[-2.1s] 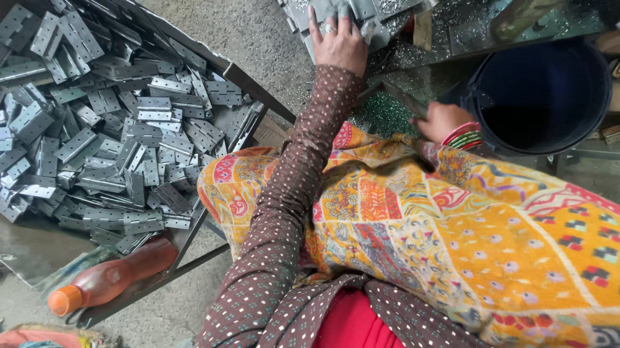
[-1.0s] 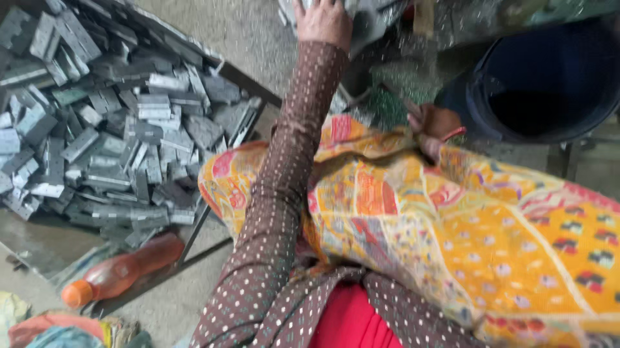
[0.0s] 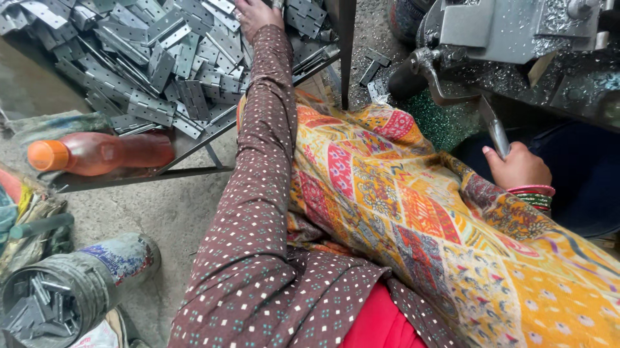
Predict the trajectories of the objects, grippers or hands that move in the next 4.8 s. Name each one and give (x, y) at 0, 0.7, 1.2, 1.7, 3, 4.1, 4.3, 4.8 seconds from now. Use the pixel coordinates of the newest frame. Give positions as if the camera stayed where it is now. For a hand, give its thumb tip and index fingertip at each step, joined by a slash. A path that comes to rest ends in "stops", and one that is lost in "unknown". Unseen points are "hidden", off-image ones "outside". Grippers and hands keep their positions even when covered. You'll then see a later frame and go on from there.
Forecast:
steel hinge: hidden hidden hidden hidden (280, 13) outside outside (513, 36)
left hand: (275, 6)/outside (266, 29)/(253, 14) (258, 31)/(244, 26) (264, 35)/(246, 22) (279, 20)/(268, 15) outside (442, 16)/outside (503, 81)/(498, 49)

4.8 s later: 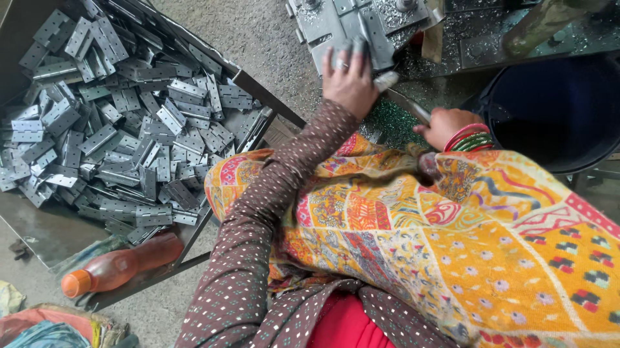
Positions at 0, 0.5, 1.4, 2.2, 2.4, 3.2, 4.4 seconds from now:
steel hinge: (366, 39) (356, 25) (353, 21) (346, 14) (347, 13) (357, 19) (363, 27)
left hand: (381, 71)/(363, 52) (367, 53)/(357, 35) (362, 49)/(353, 33) (355, 38)/(348, 24) (354, 38)/(349, 26) (364, 56)/(357, 49) (370, 61)/(362, 35)
right hand: (416, 130)/(437, 127) (415, 135)/(430, 134) (412, 135)/(426, 136) (415, 133)/(430, 133) (420, 132)/(438, 127) stops

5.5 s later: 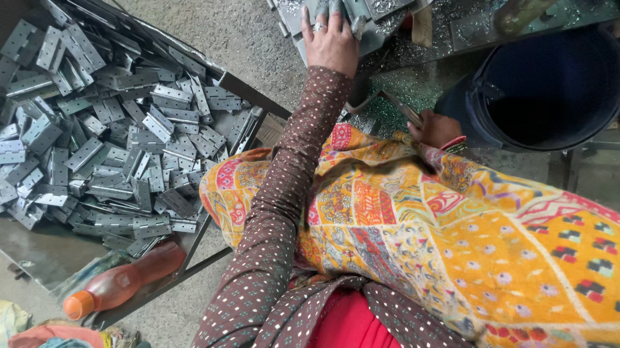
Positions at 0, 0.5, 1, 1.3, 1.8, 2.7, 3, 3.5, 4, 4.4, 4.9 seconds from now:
metal crank handle: (390, 99) (389, 92) (391, 91) (390, 93) (391, 89) (395, 85) (394, 87) (398, 84) (397, 84) (393, 88) (395, 90)
steel hinge: hidden hidden hidden hidden hidden hidden hidden hidden (183, 112) (172, 111) (330, 26)
left hand: (352, 26)/(343, 13) (346, 25)/(339, 11) (349, 24)/(343, 15) (350, 29)/(341, 13) (344, 27)/(339, 14) (193, 99)/(171, 94) (206, 119)/(173, 106) (193, 128)/(174, 123) (185, 122)/(181, 124) (169, 113)/(164, 113) (323, 59)/(324, 30)
right hand: (408, 121)/(423, 119) (413, 123)/(431, 120) (411, 121)/(425, 120) (408, 120)/(422, 119) (414, 120)/(430, 117) (414, 119)/(438, 118) (414, 121)/(437, 119) (417, 119)/(441, 120) (414, 117)/(438, 116) stops

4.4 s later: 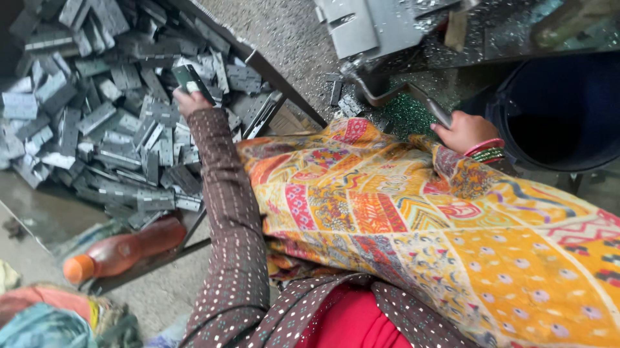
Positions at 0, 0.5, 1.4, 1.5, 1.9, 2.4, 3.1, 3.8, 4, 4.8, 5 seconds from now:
metal crank handle: (417, 93) (419, 95) (421, 93) (419, 94) (417, 100) (415, 96) (416, 99) (416, 100) (416, 105) stops
steel hinge: (193, 84) (372, 19) (392, 13) (393, 18) (394, 17) (389, 17) (388, 13) (383, 10) (379, 5) stops
left hand: (190, 86)/(185, 85) (358, 52)/(366, 22) (388, 54)/(392, 20) (391, 60)/(390, 30) (393, 40)/(390, 23) (387, 36)/(386, 25) (395, 36)/(387, 17) (387, 33)/(382, 17) (384, 21)/(381, 3) (381, 28)/(376, 11) (382, 25)/(378, 5)
right hand: (432, 127)/(454, 129) (434, 130)/(454, 130) (436, 127)/(458, 128) (435, 127)/(457, 127) (432, 133)/(453, 135) (439, 131)/(453, 131) (438, 134)/(454, 133) (434, 135)/(452, 136) (430, 132)/(444, 131) (428, 132)/(441, 132) (427, 133)/(439, 132)

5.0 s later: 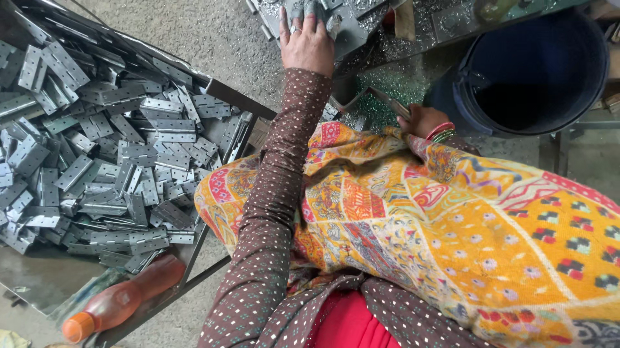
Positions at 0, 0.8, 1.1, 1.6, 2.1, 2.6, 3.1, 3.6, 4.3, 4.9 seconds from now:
steel hinge: (316, 9) (307, 2) (336, 28) (337, 39) (297, 20) (334, 21) (329, 21) (325, 22) (327, 23) (326, 17)
left hand: (325, 28)/(316, 10) (316, 16)/outside (351, 65)/(336, 44) (319, 47)/(309, 34) (312, 41)/(304, 22) (344, 56)/(331, 30) (339, 40)/(326, 21) (330, 37)/(321, 21) (338, 38)/(325, 20) (340, 42)/(329, 27)
right hand: (399, 119)/(411, 116) (398, 117)/(411, 115) (397, 114)/(419, 108) (400, 113)/(419, 108) (398, 110)/(418, 104) (401, 113)/(421, 110) (400, 115)/(422, 111) (400, 117)/(418, 115) (401, 122)/(419, 123) (399, 119)/(413, 115)

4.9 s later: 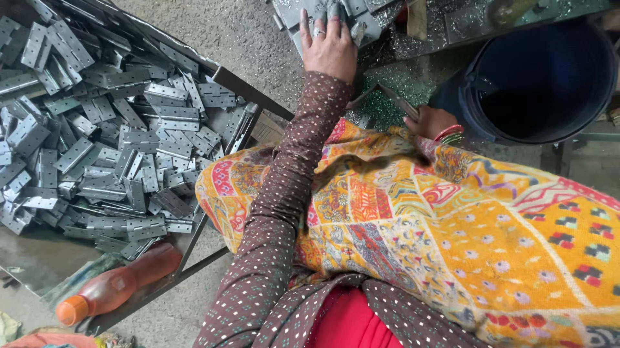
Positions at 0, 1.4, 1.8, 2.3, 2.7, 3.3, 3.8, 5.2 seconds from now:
steel hinge: (337, 11) hidden (184, 100) hidden hidden hidden hidden hidden
steel hinge: hidden hidden hidden (182, 106) (183, 94) (288, 38) (351, 34) (332, 11)
right hand: (404, 118)/(418, 115) (403, 114)/(423, 114) (407, 112)/(430, 111) (406, 113)/(430, 112) (407, 113)/(429, 112) (407, 114)/(427, 111) (408, 117)/(427, 113) (406, 119)/(418, 120)

